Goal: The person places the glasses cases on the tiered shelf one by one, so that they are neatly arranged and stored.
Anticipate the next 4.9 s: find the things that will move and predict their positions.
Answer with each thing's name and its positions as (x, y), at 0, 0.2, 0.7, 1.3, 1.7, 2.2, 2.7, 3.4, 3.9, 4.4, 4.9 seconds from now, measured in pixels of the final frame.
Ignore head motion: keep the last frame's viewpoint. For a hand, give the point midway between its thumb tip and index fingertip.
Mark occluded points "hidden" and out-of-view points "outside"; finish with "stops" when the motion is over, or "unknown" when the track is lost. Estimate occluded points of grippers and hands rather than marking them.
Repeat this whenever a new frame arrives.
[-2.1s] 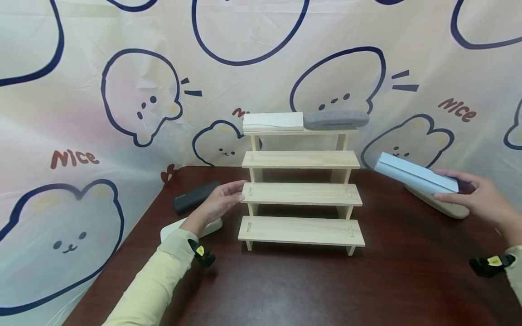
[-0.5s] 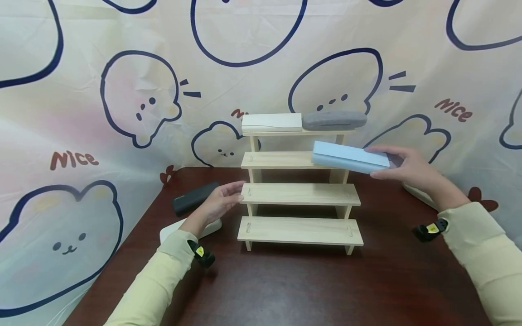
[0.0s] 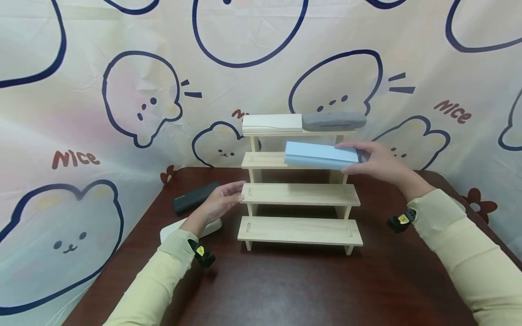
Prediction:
light blue glasses case: (321, 156) (311, 154) (294, 150) (277, 152) (272, 154) stops
right hand: (334, 157) (324, 156) (305, 150) (289, 152) (282, 154) (278, 154) (278, 155) (279, 156) (283, 154) (303, 151) (325, 156)

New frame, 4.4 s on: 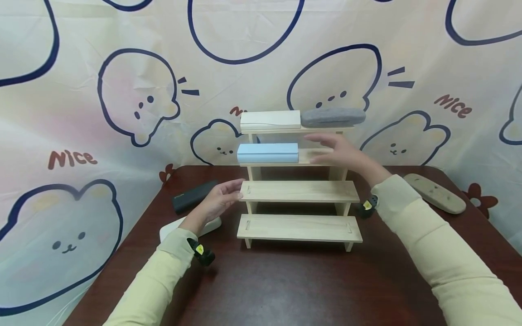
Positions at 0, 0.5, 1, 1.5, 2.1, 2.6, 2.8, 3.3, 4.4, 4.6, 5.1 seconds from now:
right hand: (301, 148) (323, 153) (352, 158) (382, 168) (418, 176) (433, 179) (434, 181) (436, 186) (434, 192) (435, 191) (436, 187)

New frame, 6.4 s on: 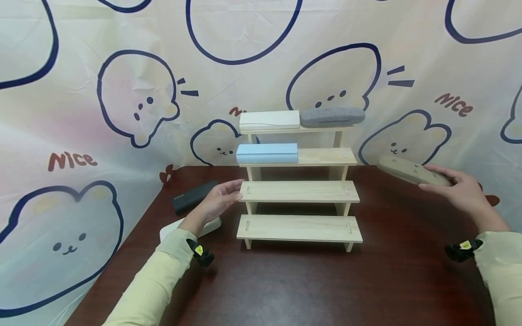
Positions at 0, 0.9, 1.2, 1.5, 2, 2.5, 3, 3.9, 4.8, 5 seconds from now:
khaki patterned glasses case: (414, 173) (395, 158) (381, 152) (366, 150) (348, 148) (340, 149) (334, 151) stops
right hand: (419, 173) (402, 157) (388, 153) (372, 151) (353, 148) (343, 148) (337, 151) stops

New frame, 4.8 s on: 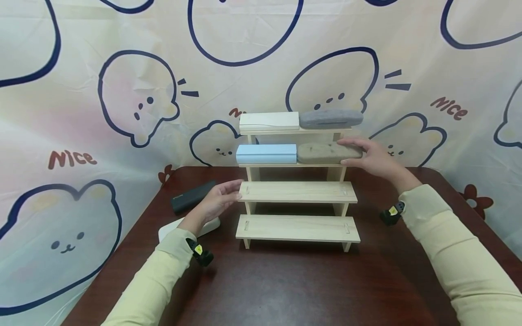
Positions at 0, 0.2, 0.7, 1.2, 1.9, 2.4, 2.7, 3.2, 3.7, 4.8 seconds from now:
left hand: (237, 187) (237, 187) (238, 187) (235, 187) (217, 194) (205, 209) (196, 217) (182, 225) (172, 231) (170, 232)
right hand: (333, 152) (334, 152) (341, 151) (359, 160) (364, 185) (359, 202) (353, 212) (349, 219) (347, 224) (347, 225)

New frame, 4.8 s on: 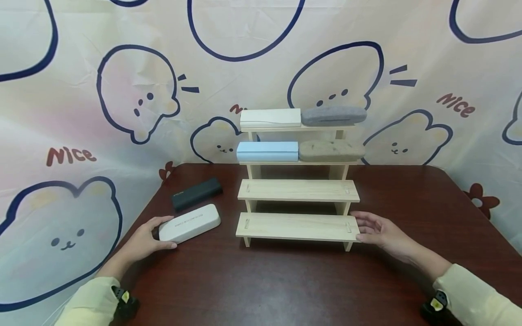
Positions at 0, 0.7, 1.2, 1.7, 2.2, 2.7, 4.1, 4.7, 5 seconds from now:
white rounded glasses case with lettering: (189, 225) (189, 223) (189, 220) (190, 216) (194, 204) (209, 196) (278, 187) (310, 188) (324, 185)
left hand: (170, 230) (168, 228) (167, 223) (168, 219) (171, 207) (186, 198) (252, 186) (282, 185) (296, 184)

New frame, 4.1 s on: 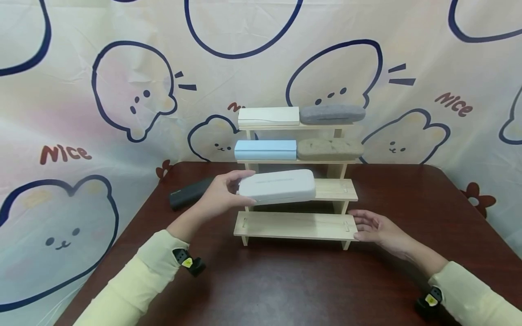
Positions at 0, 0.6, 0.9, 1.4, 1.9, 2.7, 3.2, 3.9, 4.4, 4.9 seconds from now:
white rounded glasses case with lettering: (277, 187) (308, 187) (322, 185) (336, 183) stops
left hand: (250, 185) (280, 184) (294, 183) (309, 180) (311, 182) (308, 181) (308, 181) (307, 180) (302, 178) (283, 178)

